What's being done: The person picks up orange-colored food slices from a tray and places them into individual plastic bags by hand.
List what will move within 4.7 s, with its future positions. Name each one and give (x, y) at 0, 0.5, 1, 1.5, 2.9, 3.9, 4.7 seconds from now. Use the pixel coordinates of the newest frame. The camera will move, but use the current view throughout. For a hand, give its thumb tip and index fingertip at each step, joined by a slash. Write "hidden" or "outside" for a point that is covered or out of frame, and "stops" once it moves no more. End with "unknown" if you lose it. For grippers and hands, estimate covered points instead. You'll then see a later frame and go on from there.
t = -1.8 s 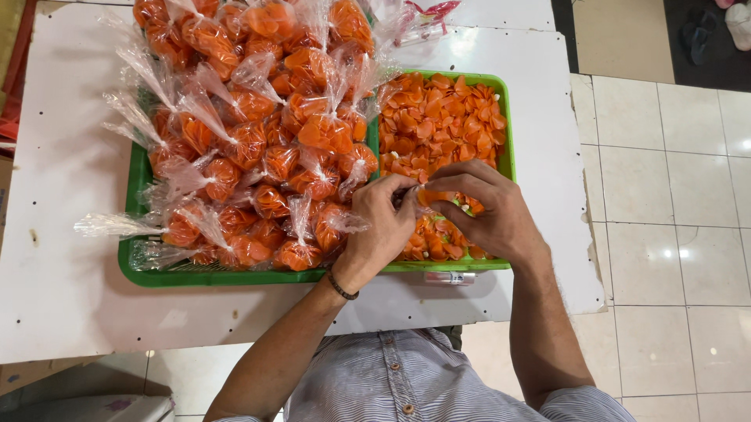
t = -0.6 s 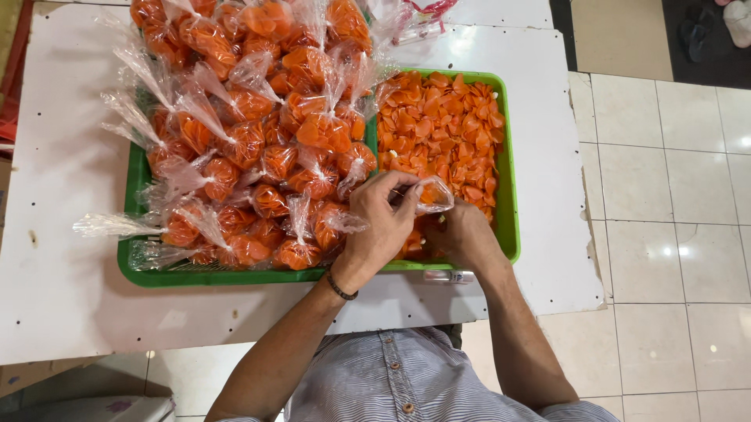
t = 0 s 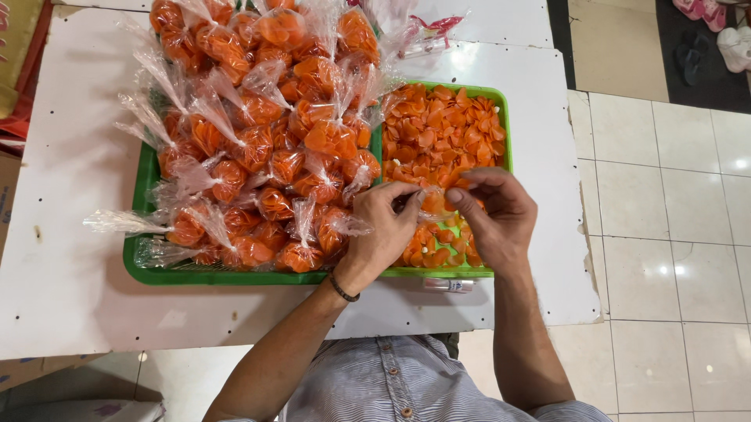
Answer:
right hand: (446, 194)/(462, 176) (429, 214)/(439, 194) (453, 189)/(450, 186) (423, 224)/(435, 221) (452, 202)/(452, 183) (417, 232)/(428, 207) (405, 226)/(422, 218)

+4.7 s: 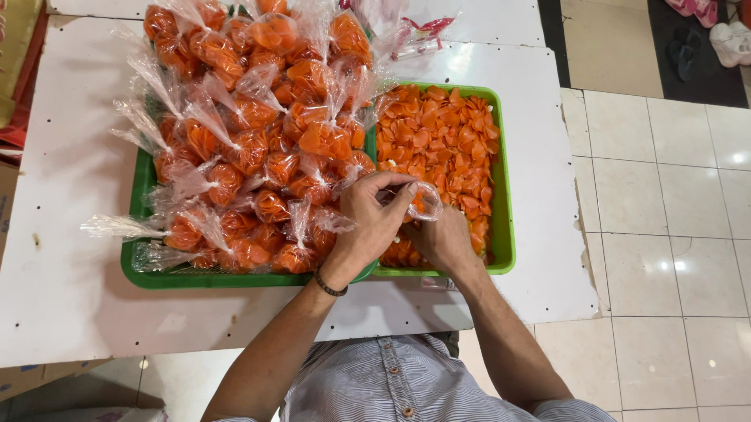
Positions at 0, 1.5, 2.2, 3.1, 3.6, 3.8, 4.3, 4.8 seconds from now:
small clear plastic bag: (422, 202) (437, 206) (426, 198) (437, 214) (441, 212) (442, 214) (439, 236) (446, 237)
left hand: (414, 186)/(418, 181) (428, 191)/(435, 177) (448, 203)/(435, 190) (443, 236)/(433, 209) (438, 242)/(434, 214) (443, 240)/(435, 210) (457, 259)/(445, 254) (457, 221)/(454, 238)
right hand: (400, 225)/(417, 217) (457, 194)/(459, 182) (435, 216)/(443, 205) (458, 196)/(480, 153) (501, 165)/(512, 165) (477, 182)/(490, 165) (449, 202)/(454, 219) (481, 167)/(489, 191)

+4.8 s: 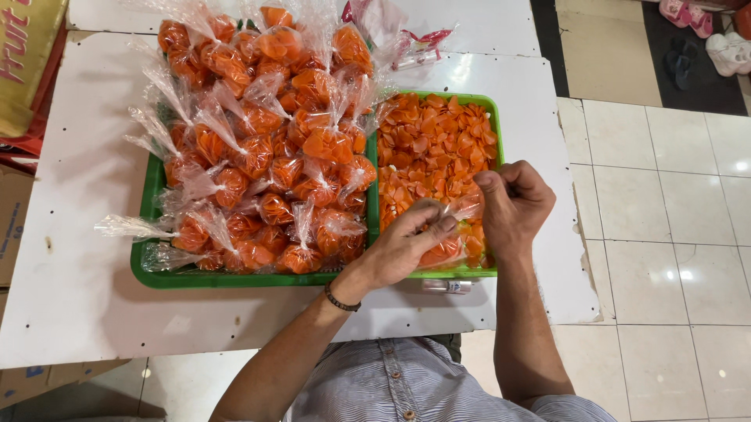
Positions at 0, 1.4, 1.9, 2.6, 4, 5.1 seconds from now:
small clear plastic bag: (446, 237) (422, 197) (428, 204) (430, 211) (437, 204) (432, 228)
left hand: (456, 220)/(454, 238) (412, 188)/(417, 187) (420, 193)/(426, 199) (427, 195)/(440, 200) (417, 194)/(421, 193) (434, 219)/(433, 218)
right hand: (479, 169)/(488, 192) (433, 225)/(440, 199) (441, 208)/(428, 200) (440, 214)/(440, 205) (425, 215)/(428, 214) (441, 215)/(434, 204)

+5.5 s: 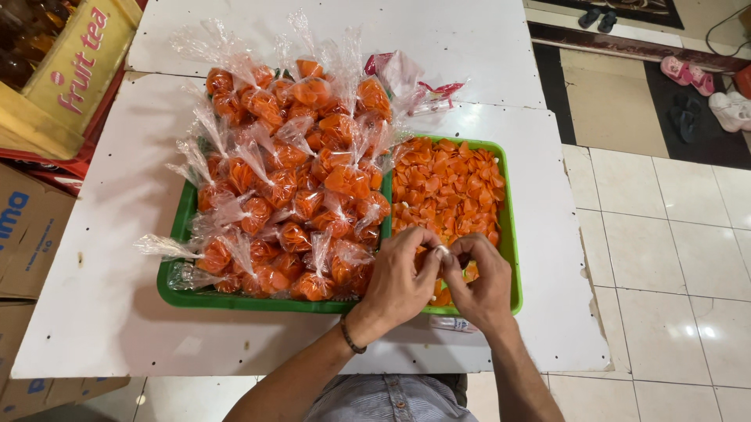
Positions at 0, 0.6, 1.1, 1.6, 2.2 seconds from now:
small clear plastic bag: (439, 264) (431, 278) (430, 276) (433, 266) (428, 266)
right hand: (448, 255)/(448, 256) (442, 262)/(437, 260) (450, 244)/(441, 248) (465, 229)/(458, 236) (464, 216)/(459, 220)

